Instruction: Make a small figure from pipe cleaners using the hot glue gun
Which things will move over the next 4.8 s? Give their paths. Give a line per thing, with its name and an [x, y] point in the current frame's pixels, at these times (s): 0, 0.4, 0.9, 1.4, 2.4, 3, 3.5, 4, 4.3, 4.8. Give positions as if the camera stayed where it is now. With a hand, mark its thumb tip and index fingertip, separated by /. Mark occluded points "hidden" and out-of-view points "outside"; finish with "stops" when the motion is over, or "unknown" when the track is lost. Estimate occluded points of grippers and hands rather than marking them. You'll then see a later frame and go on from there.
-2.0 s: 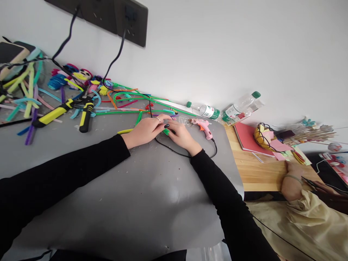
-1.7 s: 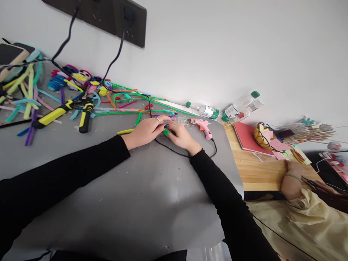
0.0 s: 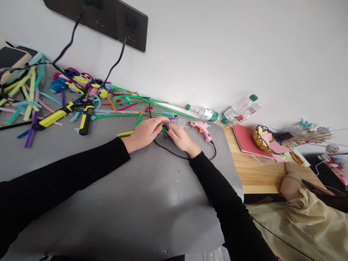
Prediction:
right hand: [165, 127]/[166, 136] [165, 129]/[163, 134] [163, 131]/[165, 136] [163, 132]/[165, 137] [162, 137]/[161, 134] [164, 135]/[161, 135] stops

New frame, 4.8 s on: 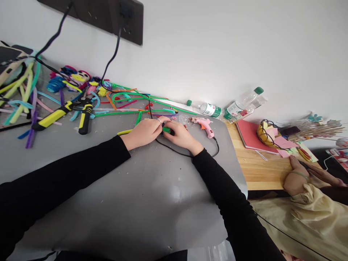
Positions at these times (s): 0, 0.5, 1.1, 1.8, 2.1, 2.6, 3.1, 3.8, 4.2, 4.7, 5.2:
left hand: [160, 124]/[168, 120] [160, 124]/[168, 120] [160, 125]/[168, 121] [160, 125]/[168, 120] [160, 124]/[168, 120] [160, 124]/[168, 120] [161, 124]/[167, 119] [167, 130]/[172, 117] [170, 131]/[171, 120] [169, 132]/[171, 124] [168, 129]/[169, 119]
right hand: [164, 132]/[164, 133] [163, 132]/[164, 133] [163, 132]/[164, 133] [163, 132]/[164, 133] [164, 132]/[165, 133] [164, 131]/[164, 133] [165, 129]/[163, 129] [171, 121]/[173, 130] [169, 123]/[173, 131] [164, 126]/[171, 136] [168, 123]/[175, 132]

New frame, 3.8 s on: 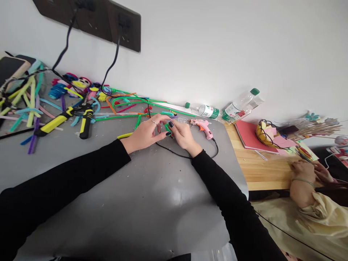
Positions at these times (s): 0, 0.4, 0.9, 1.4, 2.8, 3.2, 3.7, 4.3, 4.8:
left hand: [166, 133]/[171, 120] [169, 133]/[170, 123] [168, 134]/[170, 127] [167, 132]/[168, 121] [159, 125]/[166, 122] [160, 126]/[165, 123] [160, 129]/[168, 122] [159, 126]/[166, 121] [159, 127]/[167, 123]
right hand: [170, 124]/[173, 133] [168, 126]/[172, 134] [163, 129]/[171, 139] [167, 126]/[174, 134] stops

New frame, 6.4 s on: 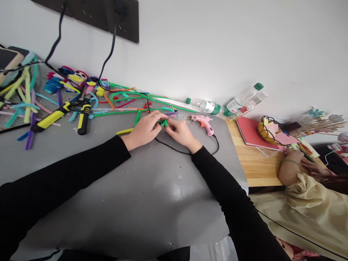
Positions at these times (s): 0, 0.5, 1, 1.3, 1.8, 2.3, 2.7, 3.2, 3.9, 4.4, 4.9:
right hand: [166, 127]/[173, 130] [166, 126]/[172, 132] [165, 125]/[173, 131] [165, 125]/[173, 131] [165, 127]/[170, 133] [165, 127]/[170, 133] [165, 127]/[171, 132] [164, 127]/[170, 128] [167, 123]/[165, 121] [168, 123]/[169, 122] [170, 120]/[175, 125]

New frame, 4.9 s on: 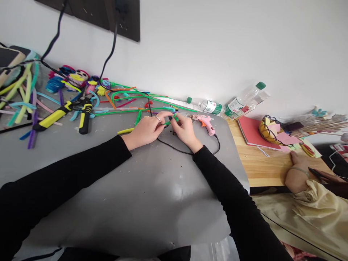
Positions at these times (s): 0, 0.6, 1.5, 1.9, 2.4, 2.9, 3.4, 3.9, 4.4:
right hand: [171, 119]/[176, 124] [169, 120]/[171, 124] [169, 123]/[172, 126] [169, 124]/[173, 127] [168, 125]/[170, 128] [168, 124]/[171, 128] [169, 120]/[168, 125] [170, 116]/[171, 120] [170, 119]/[171, 126]

